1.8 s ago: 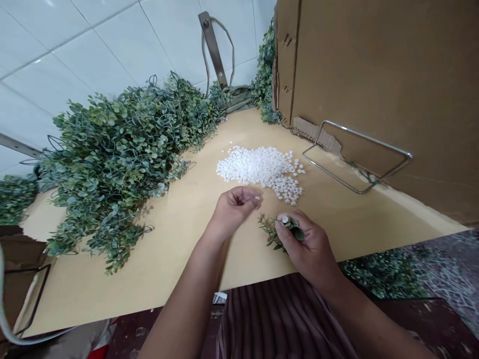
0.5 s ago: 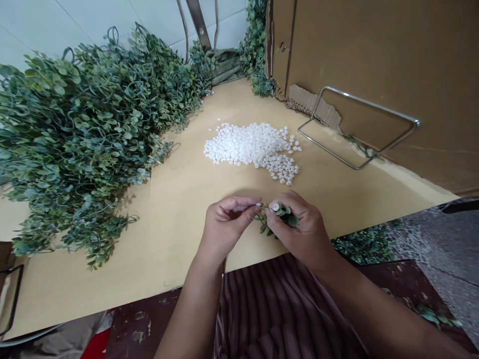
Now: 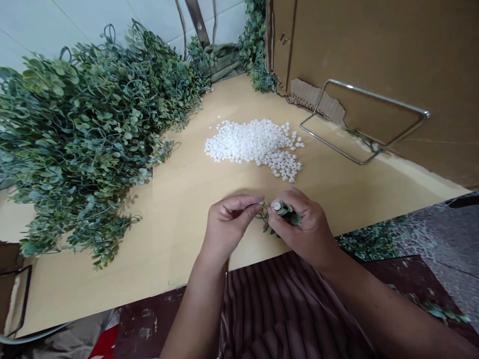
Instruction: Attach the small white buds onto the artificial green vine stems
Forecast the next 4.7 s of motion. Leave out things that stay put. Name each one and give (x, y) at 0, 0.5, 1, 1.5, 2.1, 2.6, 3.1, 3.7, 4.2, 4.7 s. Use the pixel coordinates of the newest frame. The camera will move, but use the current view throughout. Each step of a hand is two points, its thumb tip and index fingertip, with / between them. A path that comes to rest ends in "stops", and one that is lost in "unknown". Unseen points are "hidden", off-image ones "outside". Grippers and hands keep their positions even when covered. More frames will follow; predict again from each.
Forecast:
green vine sprig: (277, 216) (277, 217) (277, 217) (309, 207) (280, 216) (281, 218) (282, 220) (282, 220) (282, 217) (286, 239)
small white bud: (261, 203) (262, 208) (261, 205) (278, 201) (257, 201) (264, 205) (265, 204) (270, 207) (269, 203) hidden
left hand: (264, 207)/(264, 200) (271, 209)/(263, 207) (268, 205)/(263, 203) (260, 199)/(272, 195) (264, 202)/(256, 194) (273, 208)/(265, 201) (274, 206)/(264, 200) (281, 211)/(269, 207) (272, 206)/(266, 200) (271, 207)/(264, 200)
right hand: (274, 209)/(280, 222) (273, 209)/(278, 222) (274, 208)/(276, 217) (308, 190)/(314, 197) (279, 209)/(282, 219) (276, 210)/(280, 222) (276, 211)/(279, 222) (277, 210)/(277, 221) (276, 208)/(279, 219) (315, 272)/(294, 253)

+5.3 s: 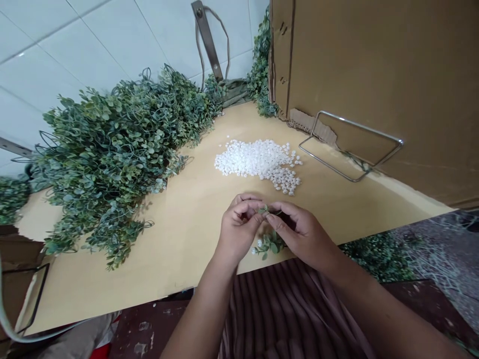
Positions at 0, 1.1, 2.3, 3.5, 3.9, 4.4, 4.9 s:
green vine sprig: (269, 235) (273, 241) (271, 243) (271, 243) (276, 244) (156, 183) (157, 184)
green vine sprig: (177, 165) (177, 165) (177, 165) (177, 165) (177, 165) (177, 165) (219, 190)
left hand: (266, 212)/(267, 209) (273, 210)/(271, 203) (272, 212)/(267, 211) (273, 212)/(265, 211) (279, 212)/(271, 214) (169, 183)/(167, 174) (197, 189)/(204, 190)
right hand: (268, 215)/(263, 213) (272, 214)/(270, 223) (272, 215)/(268, 221) (273, 215)/(270, 224) (278, 219)/(272, 224) unknown

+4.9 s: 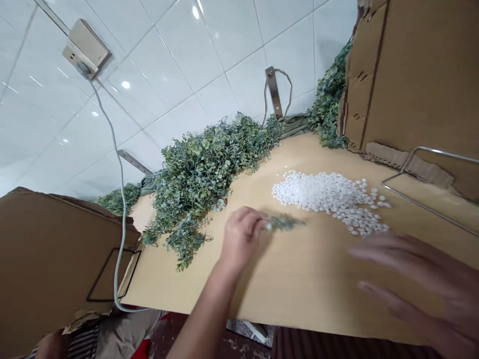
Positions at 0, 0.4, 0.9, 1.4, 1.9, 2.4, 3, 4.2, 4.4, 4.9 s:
green vine sprig: (283, 222) (345, 289) (363, 269) (371, 271) (373, 280) (361, 281) (354, 282) (350, 284) stops
small white bud: hidden hidden hidden hidden hidden (329, 237) (331, 254) (333, 258) (335, 258) (337, 261)
left hand: (262, 218)/(268, 220) (313, 240)/(307, 230) (350, 278)/(345, 271) (340, 281)/(330, 282) (303, 208)/(307, 209) (335, 242)/(330, 235) (343, 261)/(328, 251) (347, 263)/(333, 254) (347, 264)/(334, 257) (349, 263)/(336, 258)

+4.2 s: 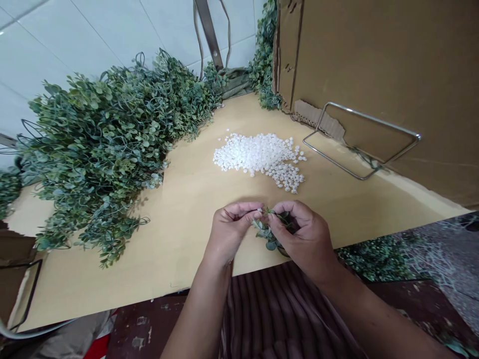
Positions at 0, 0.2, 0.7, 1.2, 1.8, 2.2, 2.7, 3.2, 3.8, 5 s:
green vine sprig: (271, 229) (270, 231) (272, 230) (273, 226) (273, 228) (272, 228) (277, 233) (272, 223) (275, 225) (261, 241)
small white bud: (260, 210) (261, 211) (262, 212) (263, 209) (262, 211) (262, 211) (287, 201) hidden hidden hidden
small white bud: hidden hidden hidden hidden hidden hidden hidden hidden (252, 175) (252, 208)
left hand: (269, 212)/(261, 207) (269, 213)/(262, 209) (271, 212)/(263, 210) (272, 210)/(262, 204) (271, 211)/(265, 207) (269, 209)/(265, 206) (270, 212)/(261, 217) (266, 204)/(258, 209) (256, 180)/(256, 177) (255, 209)/(254, 205)
right hand: (271, 216)/(273, 217) (270, 217)/(272, 220) (271, 212)/(272, 216) (272, 208)/(274, 211) (274, 209)/(274, 213) (273, 209)/(274, 212) (288, 202)/(284, 204) (259, 220)/(258, 210) (277, 206)/(277, 221) (260, 216)/(271, 236)

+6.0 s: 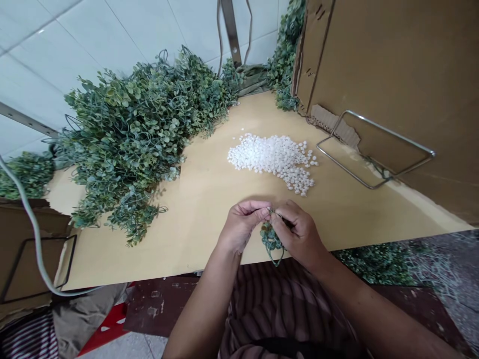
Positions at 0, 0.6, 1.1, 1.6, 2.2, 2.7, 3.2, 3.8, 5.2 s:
green vine sprig: (272, 236) (272, 237) (273, 235) (278, 222) (290, 249) (302, 256) (312, 256) (310, 257) (295, 256)
small white bud: (268, 209) (270, 211) (272, 211) (287, 202) hidden hidden hidden hidden hidden
small white bud: hidden hidden hidden hidden hidden hidden hidden (265, 188) (272, 207)
left hand: (274, 212)/(269, 207) (276, 214)/(269, 210) (276, 215)/(270, 209) (287, 239)/(277, 246) (271, 224)/(269, 236) (299, 235)/(289, 253) (258, 194)/(264, 193) (269, 186)/(266, 186) (278, 209)/(270, 204)
right hand: (275, 214)/(285, 232) (276, 217)/(285, 233) (276, 214)/(284, 230) (288, 208)/(278, 208) (282, 221)/(292, 238) (283, 212)/(276, 202) (292, 209)/(290, 217) (292, 205)/(286, 218) (278, 210)/(278, 216)

